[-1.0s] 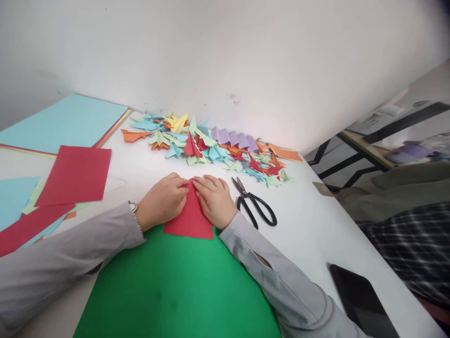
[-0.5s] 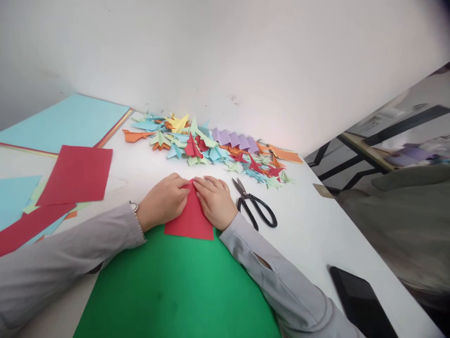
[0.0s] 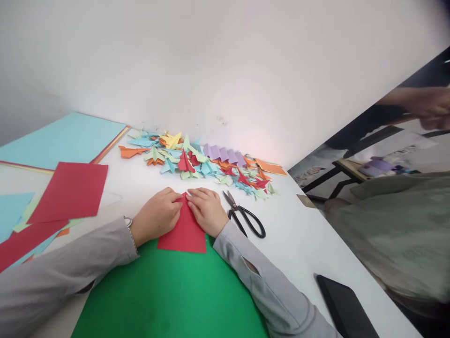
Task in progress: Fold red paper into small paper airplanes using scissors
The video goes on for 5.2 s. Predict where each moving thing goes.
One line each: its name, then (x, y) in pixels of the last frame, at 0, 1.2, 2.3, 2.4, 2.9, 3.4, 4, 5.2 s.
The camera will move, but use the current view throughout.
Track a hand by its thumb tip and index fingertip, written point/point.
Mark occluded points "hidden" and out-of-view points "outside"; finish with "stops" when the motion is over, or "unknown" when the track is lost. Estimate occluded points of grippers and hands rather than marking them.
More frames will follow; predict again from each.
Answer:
left hand: (181, 206)/(182, 212) (178, 207)/(184, 208) (179, 207)/(184, 207) (179, 207)/(184, 208) (180, 207)/(185, 209) (180, 208)/(184, 208) (180, 208)/(182, 210) (163, 216)/(170, 216)
right hand: (189, 202)/(183, 197) (190, 200)/(186, 194) (190, 200)/(185, 191) (190, 200)/(185, 192) (189, 201)/(185, 192) (188, 202)/(185, 193) (189, 201)/(188, 185) (188, 201)/(184, 193)

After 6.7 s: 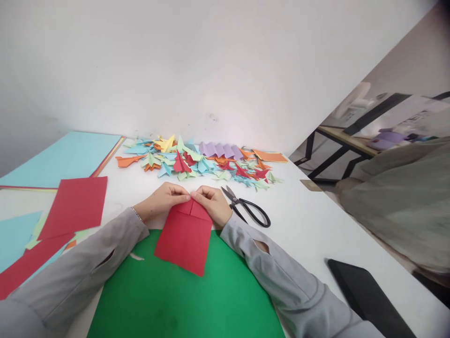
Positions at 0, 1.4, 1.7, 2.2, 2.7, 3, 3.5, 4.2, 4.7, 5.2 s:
red paper with folded pointed tip: (186, 232) (185, 229) (185, 230) (184, 231) (184, 228) (183, 226) (184, 221) (181, 234) stops
left hand: (192, 198)/(191, 203) (188, 194)/(188, 197) (189, 194)/(188, 198) (190, 183)/(187, 198) (193, 192)/(186, 197) (192, 191)/(190, 195) (191, 192)/(189, 197) (193, 205)/(189, 209) (189, 201)/(183, 209) (186, 200)/(177, 206)

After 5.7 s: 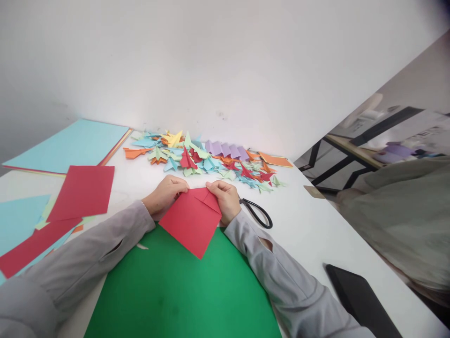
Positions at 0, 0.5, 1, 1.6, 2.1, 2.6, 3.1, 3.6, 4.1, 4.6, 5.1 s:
red paper with folded pointed tip: (192, 219) (187, 224) (175, 231) (173, 233) (173, 232) (174, 232) (174, 233) stops
left hand: (187, 190)/(184, 196) (198, 193)/(192, 201) (194, 202)/(192, 207) (193, 203)/(190, 207) (192, 203)/(189, 207) (192, 202)/(190, 206) (199, 204)/(191, 210) (198, 205)/(185, 209) (198, 206)/(189, 211) (196, 201)/(185, 207) (196, 202)/(188, 208)
right hand: (206, 182)/(212, 192) (199, 188)/(204, 195) (197, 201)/(198, 202) (199, 202)/(199, 204) (201, 203)/(199, 204) (206, 199)/(201, 202) (195, 203)/(198, 204) (195, 198)/(198, 203) (196, 201)/(197, 204) stops

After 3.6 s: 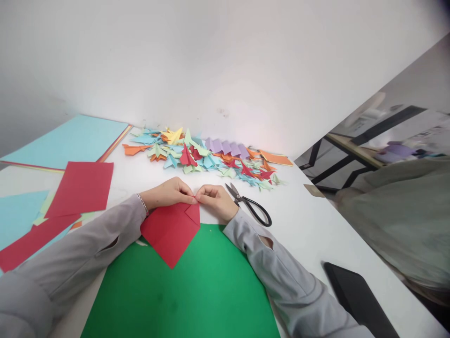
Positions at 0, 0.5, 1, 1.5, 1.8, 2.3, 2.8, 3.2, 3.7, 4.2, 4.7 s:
red paper with folded pointed tip: (174, 229) (171, 231) (172, 230) (172, 232) (175, 230) (192, 220) (181, 229) (189, 224) (185, 229) (185, 230) (190, 213)
left hand: (197, 202)/(185, 207) (198, 203)/(188, 208) (195, 198)/(184, 204) (195, 199)/(187, 205) (194, 198)/(187, 203) (188, 190)/(180, 194) (195, 195)/(191, 202) (196, 191)/(192, 198) (197, 194)/(195, 198) (199, 193)/(194, 199) (195, 178)/(190, 181)
right hand: (194, 195)/(198, 200) (195, 198)/(196, 201) (194, 200)/(197, 201) (193, 199)/(197, 202) (196, 195)/(200, 198) (211, 187)/(214, 189) (201, 194)/(203, 196) (203, 186)/(206, 193) (193, 201)/(201, 203) (190, 202)/(200, 204) (199, 186)/(207, 202)

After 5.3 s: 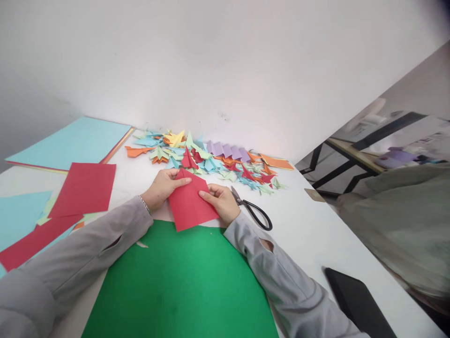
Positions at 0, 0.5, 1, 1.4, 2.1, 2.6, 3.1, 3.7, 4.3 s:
red paper with folded pointed tip: (191, 202) (189, 208) (189, 213) stops
left hand: (195, 180)/(191, 178) (195, 184)/(191, 184) (187, 191)/(191, 192) (188, 194)/(190, 195) (192, 197)/(191, 197) (195, 202)/(194, 201) (197, 206)/(198, 206) (179, 190)/(185, 189) (178, 197)/(185, 198)
right hand: (198, 193)/(198, 193) (197, 190)/(197, 195) (200, 195)/(200, 202) (197, 197)/(196, 188) (198, 204)/(199, 207) (201, 204)/(201, 206) (198, 203)/(194, 186) (198, 204)/(192, 186) (187, 199)/(188, 186)

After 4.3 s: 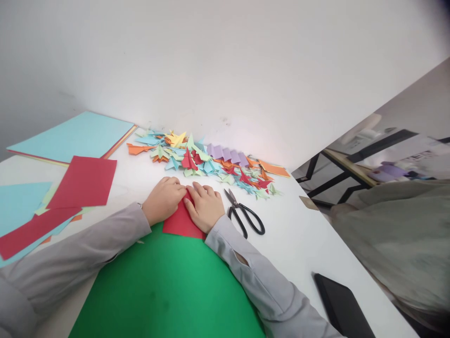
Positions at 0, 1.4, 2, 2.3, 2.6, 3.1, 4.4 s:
left hand: (176, 196)/(183, 198) (182, 195)/(188, 201) (183, 196)/(189, 197) (184, 196)/(186, 197) (184, 197)/(188, 196) (185, 196)/(192, 192) (183, 196)/(189, 195)
right hand: (185, 199)/(187, 186) (194, 197)/(194, 185) (195, 197)/(202, 199) (195, 197)/(199, 198) (195, 199)/(195, 199) (188, 204)/(185, 197) (194, 201)/(186, 199)

